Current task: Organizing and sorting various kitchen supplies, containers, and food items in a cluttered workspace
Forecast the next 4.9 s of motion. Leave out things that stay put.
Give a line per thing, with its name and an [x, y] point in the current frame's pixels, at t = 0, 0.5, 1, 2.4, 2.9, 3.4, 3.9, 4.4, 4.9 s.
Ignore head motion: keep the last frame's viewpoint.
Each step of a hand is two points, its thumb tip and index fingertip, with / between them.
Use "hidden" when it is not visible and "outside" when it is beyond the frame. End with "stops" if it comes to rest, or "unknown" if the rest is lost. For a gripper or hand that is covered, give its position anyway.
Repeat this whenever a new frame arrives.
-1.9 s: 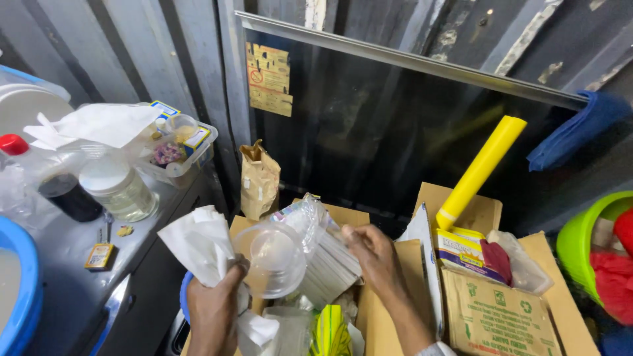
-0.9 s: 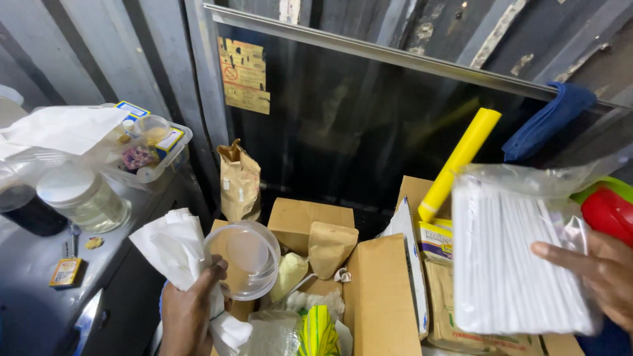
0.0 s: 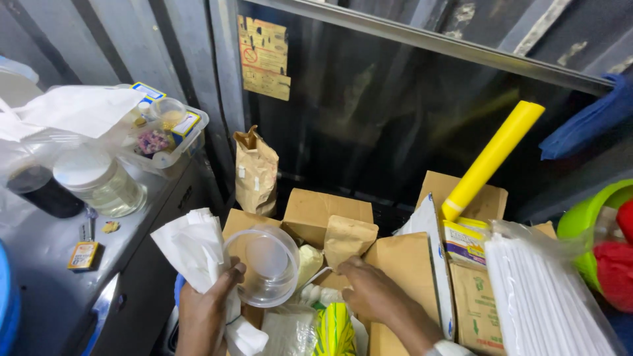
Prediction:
bundle of white bags: [200, 265] [209, 263] [208, 265] [192, 281] [179, 282] [168, 282] [239, 266] [204, 286] [203, 290]
clear round plastic tub: [261, 265] [270, 272] [266, 274] [256, 287] [246, 285] [237, 283] [293, 301] [264, 293] [264, 297]
white paper napkin: hidden hidden hidden [324, 224] [120, 79] [51, 101] stops
crumpled clear plastic wrap: hidden hidden [358, 290] [390, 243] [213, 132] [198, 137] hidden hidden hidden
yellow and green packet: [334, 330] [334, 330] [334, 330] [334, 330] [334, 330] [334, 330] [334, 330] [330, 331] [358, 323]
left hand: [241, 267]/[240, 260] [243, 271]/[240, 262] [244, 272]/[244, 267] [230, 292]/[227, 280] unknown
right hand: [345, 292]/[337, 270] [353, 290]/[344, 287] [366, 276]/[347, 276] [366, 221]/[359, 217] [198, 102]/[194, 90] [167, 108]/[167, 110] [299, 239]/[274, 247] [310, 344]/[346, 354] [380, 319]/[381, 335]

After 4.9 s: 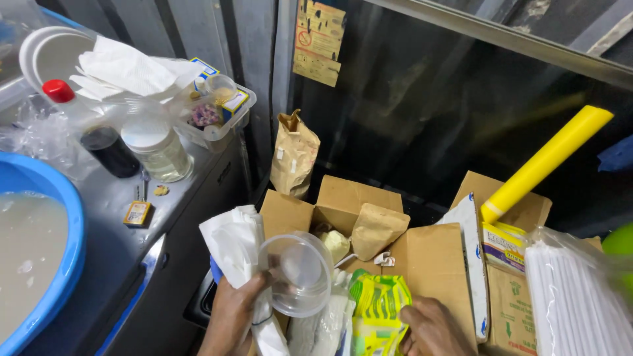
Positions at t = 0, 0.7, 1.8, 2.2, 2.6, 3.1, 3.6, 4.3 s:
bundle of white bags: [239, 259] [252, 263] [235, 257] [229, 254] [229, 249] [222, 247] [229, 242] [187, 236]
clear round plastic tub: [295, 274] [305, 292] [289, 275] [282, 268] [281, 265] [274, 256] [279, 237] [300, 245]
yellow and green packet: [380, 312] [382, 308] [371, 295] [371, 296] [364, 304] [364, 304] hidden hidden
small white and orange sachet: [385, 259] [385, 259] [385, 259] [385, 259] [385, 259] [365, 271] [246, 204] [277, 242]
left hand: [273, 277]/[277, 259] [277, 289]/[279, 281] [266, 279]/[263, 268] [260, 272]/[258, 263] [261, 269]/[257, 258] [257, 260]/[256, 249] [262, 243]/[254, 245] [229, 236]/[234, 239]
right hand: [403, 312]/[403, 328] [409, 317]/[410, 332] [341, 326]/[323, 309] [319, 304]/[330, 310] [381, 271]/[377, 280] [387, 262]/[375, 264] [305, 237]/[306, 236] [321, 245]/[323, 234]

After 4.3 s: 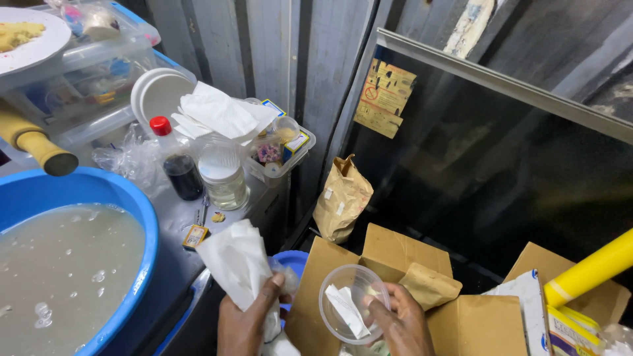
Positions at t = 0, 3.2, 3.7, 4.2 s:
bundle of white bags: [241, 272] hidden [313, 235] [428, 322]
clear round plastic tub: [354, 304] [292, 120] stops
crumpled clear plastic wrap: [285, 277] [299, 105] stops
right hand: [368, 301]/[369, 288] [318, 141]/[336, 124] [319, 289]/[330, 271] [416, 337]/[417, 318]

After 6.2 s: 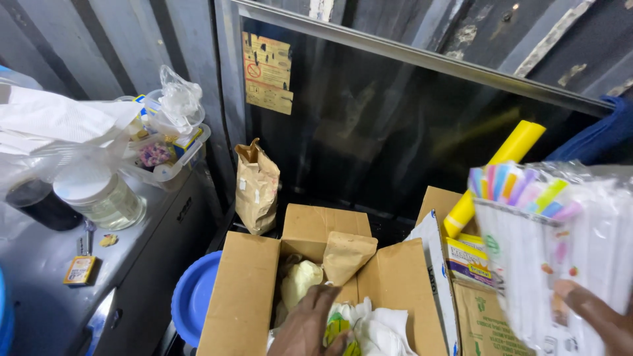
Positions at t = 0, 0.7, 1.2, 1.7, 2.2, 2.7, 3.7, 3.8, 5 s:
plastic pack of wrapped straws: hidden [334, 288] [315, 293] [325, 291] [325, 291] [325, 291] hidden hidden hidden
bundle of white bags: [384, 331] [384, 331] [384, 331] [384, 331] [384, 331] [394, 354] hidden hidden hidden
white cardboard box with yellow edges: [321, 297] [321, 297] [321, 297] [321, 297] [321, 297] [321, 297] [329, 310] [329, 311] [327, 342]
left hand: [350, 332]/[341, 284] [281, 313]/[273, 286] [289, 323]/[285, 292] [356, 352]/[355, 342] outside/[358, 343] outside/[357, 339] outside/[286, 325] outside/[333, 348] outside

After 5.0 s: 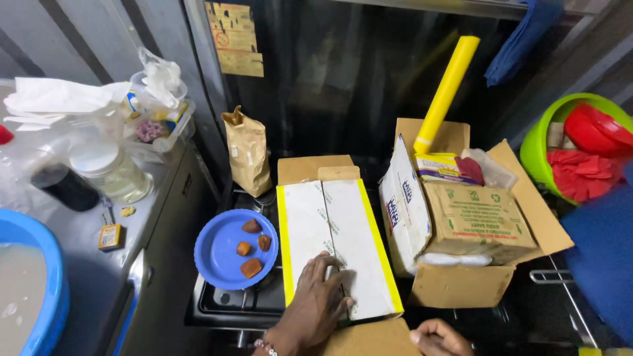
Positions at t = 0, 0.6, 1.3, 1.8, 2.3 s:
white cardboard box with yellow edges: [334, 252] [333, 245] [326, 233] [325, 231] [331, 215]
left hand: [353, 300]/[351, 276] [302, 269]/[312, 253] [356, 260]/[354, 256] [348, 266]/[347, 260] [342, 268]/[342, 257]
right hand: [414, 336]/[417, 338] [382, 286]/[395, 292] [354, 192]/[369, 177] [351, 189]/[346, 180] [348, 220]/[349, 204]

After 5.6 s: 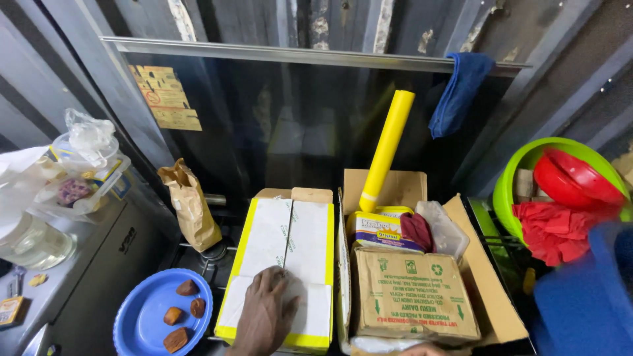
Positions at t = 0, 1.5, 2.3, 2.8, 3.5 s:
white cardboard box with yellow edges: [282, 265] [299, 246] [281, 265] [276, 275] [276, 275]
open cardboard box of supplies: [410, 272] [410, 272] [410, 272] [410, 272] [400, 279]
left hand: [298, 300]/[290, 284] [306, 286]/[292, 275] [294, 265]/[284, 231] [293, 268]/[288, 237] [295, 269]/[288, 237]
right hand: [394, 347]/[384, 343] [326, 193]/[328, 195] [299, 251]/[294, 234] outside [424, 353]/[414, 350]

